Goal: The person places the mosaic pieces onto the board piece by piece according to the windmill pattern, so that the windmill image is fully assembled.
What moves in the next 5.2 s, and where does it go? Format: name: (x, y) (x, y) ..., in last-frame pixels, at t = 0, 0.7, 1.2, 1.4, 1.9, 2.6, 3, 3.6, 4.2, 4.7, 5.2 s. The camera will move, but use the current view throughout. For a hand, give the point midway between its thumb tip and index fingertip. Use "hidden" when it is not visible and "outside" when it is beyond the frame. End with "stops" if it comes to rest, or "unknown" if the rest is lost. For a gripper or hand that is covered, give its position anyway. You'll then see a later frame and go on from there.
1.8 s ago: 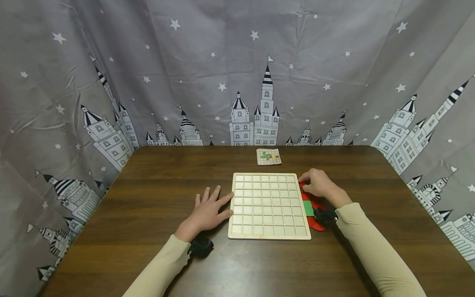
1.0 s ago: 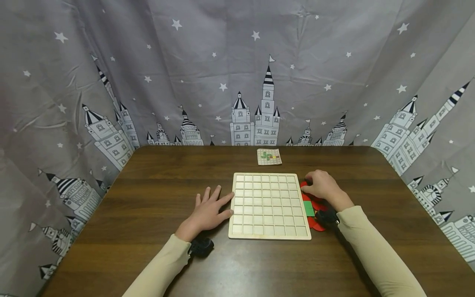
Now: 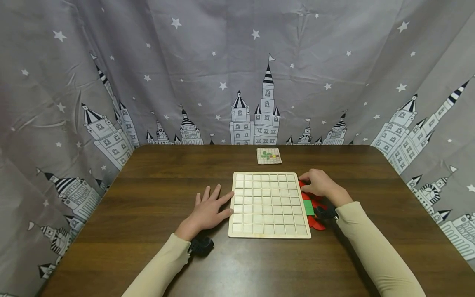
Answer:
red quarter-circle mosaic piece: (302, 182) (302, 183) (299, 177) (288, 178) (271, 179) (258, 182) stops
right hand: (291, 184) (293, 184) (288, 179) (278, 178) (261, 181) (249, 184) stops

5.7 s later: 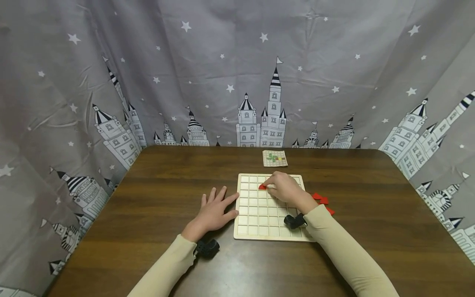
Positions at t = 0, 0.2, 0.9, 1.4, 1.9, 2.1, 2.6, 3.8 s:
right hand: (256, 187) (255, 187) (256, 188) (283, 185) (305, 189) (306, 192) (303, 194) (302, 192)

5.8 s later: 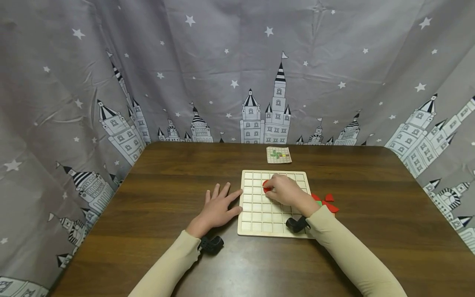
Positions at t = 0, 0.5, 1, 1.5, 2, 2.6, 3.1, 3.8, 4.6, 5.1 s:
right hand: (258, 193) (258, 192) (256, 192) (259, 191) (259, 189) (256, 190) (256, 190) (256, 189) (286, 189) (309, 195)

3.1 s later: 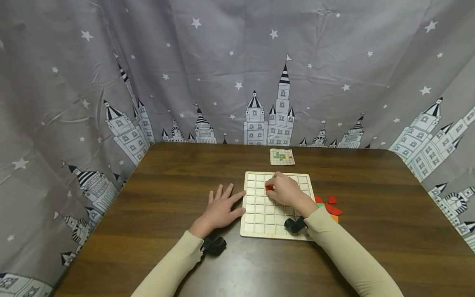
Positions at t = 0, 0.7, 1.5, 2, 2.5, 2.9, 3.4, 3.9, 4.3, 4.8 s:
right hand: (259, 191) (259, 190) (290, 191) (312, 197) (321, 198) (321, 201) stops

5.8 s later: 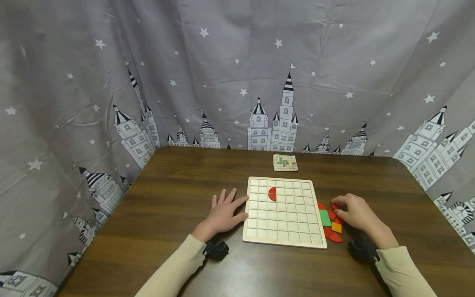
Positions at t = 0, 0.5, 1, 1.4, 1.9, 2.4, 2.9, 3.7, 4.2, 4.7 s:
red quarter-circle mosaic piece: (335, 206) (332, 201) (318, 198) (302, 196) (287, 198) (282, 198) stops
right hand: (323, 207) (320, 202) (308, 197) (293, 194) (279, 196) (274, 197) stops

